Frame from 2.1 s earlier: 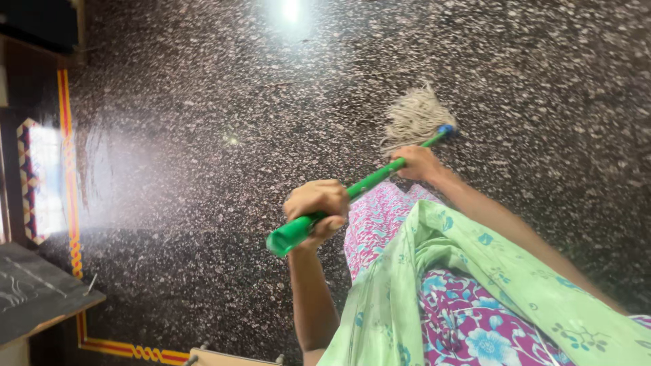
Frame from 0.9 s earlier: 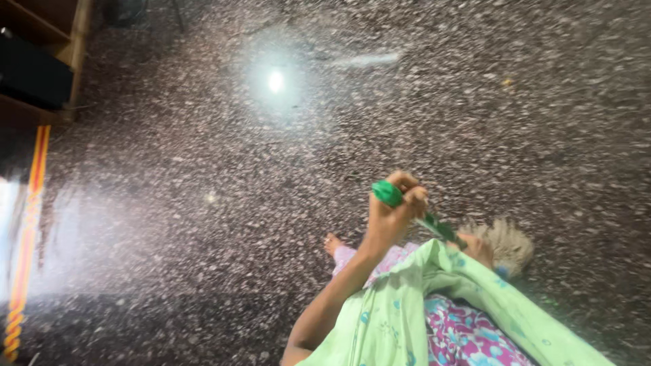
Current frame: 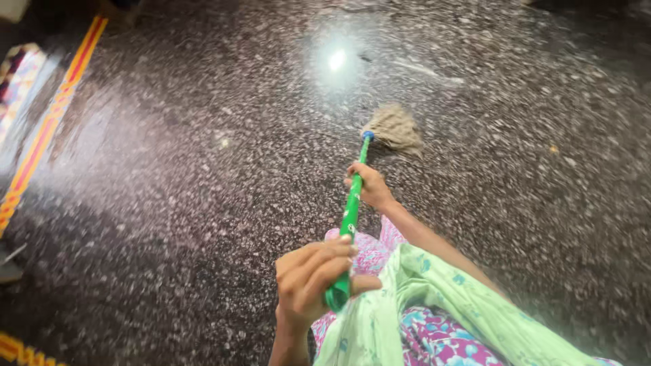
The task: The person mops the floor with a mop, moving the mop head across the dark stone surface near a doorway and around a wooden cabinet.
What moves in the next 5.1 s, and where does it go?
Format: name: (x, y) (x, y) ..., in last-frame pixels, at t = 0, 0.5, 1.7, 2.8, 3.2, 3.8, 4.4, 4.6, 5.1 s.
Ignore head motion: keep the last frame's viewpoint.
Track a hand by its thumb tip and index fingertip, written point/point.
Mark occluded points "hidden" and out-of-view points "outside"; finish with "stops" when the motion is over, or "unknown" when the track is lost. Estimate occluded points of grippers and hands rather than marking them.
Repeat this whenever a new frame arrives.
string mop with green handle: (357, 183) (375, 170) (469, 107) (321, 15) (403, 34) (410, 14) outside outside outside
left hand: (379, 282)/(343, 258) (421, 244)/(387, 227) (455, 58)/(464, 53) outside outside outside outside outside outside
right hand: (347, 181)/(351, 172) (361, 189)/(364, 184) (454, 128)/(462, 135) (330, 70)/(324, 63) (403, 73)/(408, 72) (409, 56)/(414, 63) outside (301, 1)/outside (329, 2)/outside

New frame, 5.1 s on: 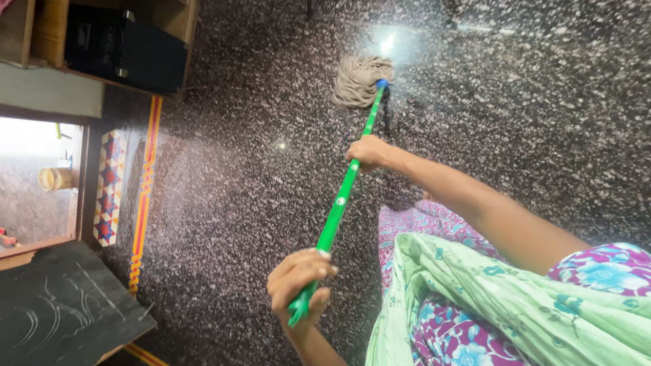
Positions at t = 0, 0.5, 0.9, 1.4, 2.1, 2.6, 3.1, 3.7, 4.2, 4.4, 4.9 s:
string mop with green handle: (353, 169) (441, 102) (437, 70) outside outside outside outside outside (256, 29) (299, 50) (284, 83)
left hand: (328, 293)/(324, 268) (376, 160)/(386, 148) (348, 60)/(358, 48) outside outside outside outside (153, 16)/outside (109, 43)/(130, 42) (180, 85)/(188, 75) (147, 117)/(166, 110)
right hand: (360, 169)/(357, 164) (440, 107)/(447, 105) (445, 86)/(451, 92) (394, 28)/(400, 38) outside outside outside (281, 29)/(287, 25) (292, 71)/(294, 63) (331, 84)/(336, 76) (323, 103)/(330, 103)

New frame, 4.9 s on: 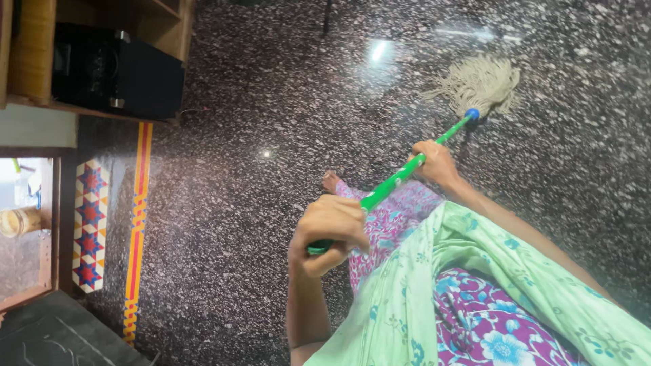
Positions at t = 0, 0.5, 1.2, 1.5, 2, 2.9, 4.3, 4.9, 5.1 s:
string mop with green handle: (416, 163) (215, 138) (142, 173) (170, 166) (282, 167) (215, 231) (312, 296) (309, 341) outside
left hand: (342, 263)/(365, 251) (104, 261)/(130, 249) (88, 245)/(94, 241) (81, 256)/(108, 249) (227, 295)/(230, 282) outside outside outside outside
right hand: (409, 158)/(418, 159) (252, 142)/(253, 138) (184, 184)/(188, 177) (219, 170)/(214, 166) (310, 162)/(308, 156) (257, 208)/(260, 205) (334, 246)/(338, 245) (324, 287)/(330, 292) (278, 310)/(285, 314)

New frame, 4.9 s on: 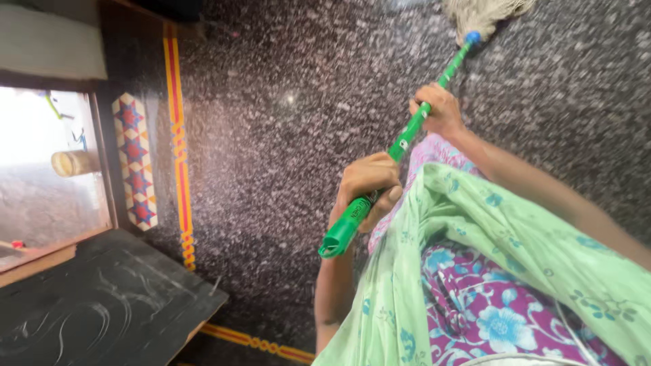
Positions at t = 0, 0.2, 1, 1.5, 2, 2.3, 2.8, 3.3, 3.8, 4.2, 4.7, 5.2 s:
string mop with green handle: (421, 115) (362, 157) (313, 276) (436, 246) (566, 283) (571, 283) (416, 320) outside (411, 330) (579, 327) (593, 363) outside
left hand: (402, 194)/(387, 195) (348, 264)/(336, 266) outside (419, 363)/(409, 346) outside (563, 346)/(593, 355) outside outside outside outside outside outside
right hand: (412, 103)/(421, 106) (359, 134)/(368, 136) (320, 242)/(327, 235) (427, 215)/(426, 209) (535, 240)/(543, 243) (542, 251)/(556, 250) (414, 268)/(418, 266) (329, 322)/(331, 318) (403, 287)/(403, 284) (545, 275)/(558, 280) (556, 307)/(570, 314) outside

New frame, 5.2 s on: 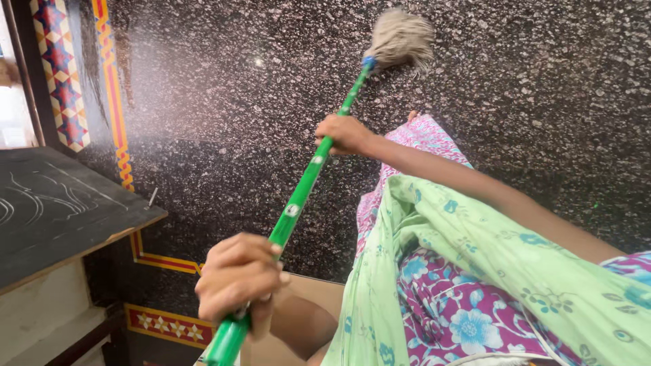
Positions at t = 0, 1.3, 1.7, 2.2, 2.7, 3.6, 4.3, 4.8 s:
string mop with green handle: (322, 149) (582, 141) (514, 176) (357, 221) (358, 237) (570, 276) (377, 351) (400, 357)
left hand: (262, 293)/(265, 285) (575, 204)/(587, 202) (471, 271)/(478, 267) outside outside outside outside outside
right hand: (317, 146)/(326, 142) (544, 122)/(550, 131) (489, 164)/(495, 164) (341, 199)/(350, 195) (339, 218)/(349, 210) (535, 233)/(548, 237) (355, 293)/(365, 289) (372, 290)/(379, 286)

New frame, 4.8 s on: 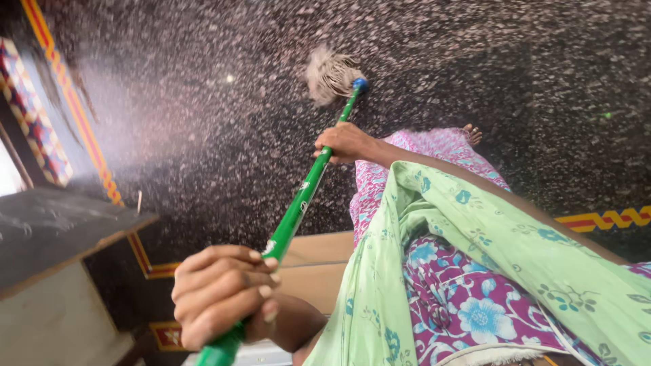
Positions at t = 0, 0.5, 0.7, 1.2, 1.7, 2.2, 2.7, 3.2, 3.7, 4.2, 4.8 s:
string mop with green handle: (322, 160) (528, 88) (605, 87) outside outside outside outside outside outside outside outside
left hand: (279, 304)/(259, 286) (526, 122)/(525, 118) (597, 106)/(627, 98) outside outside outside outside outside unknown
right hand: (318, 157)/(324, 151) (485, 94)/(493, 101) (554, 92)/(564, 100) outside outside/(618, 1) outside outside outside outside outside outside

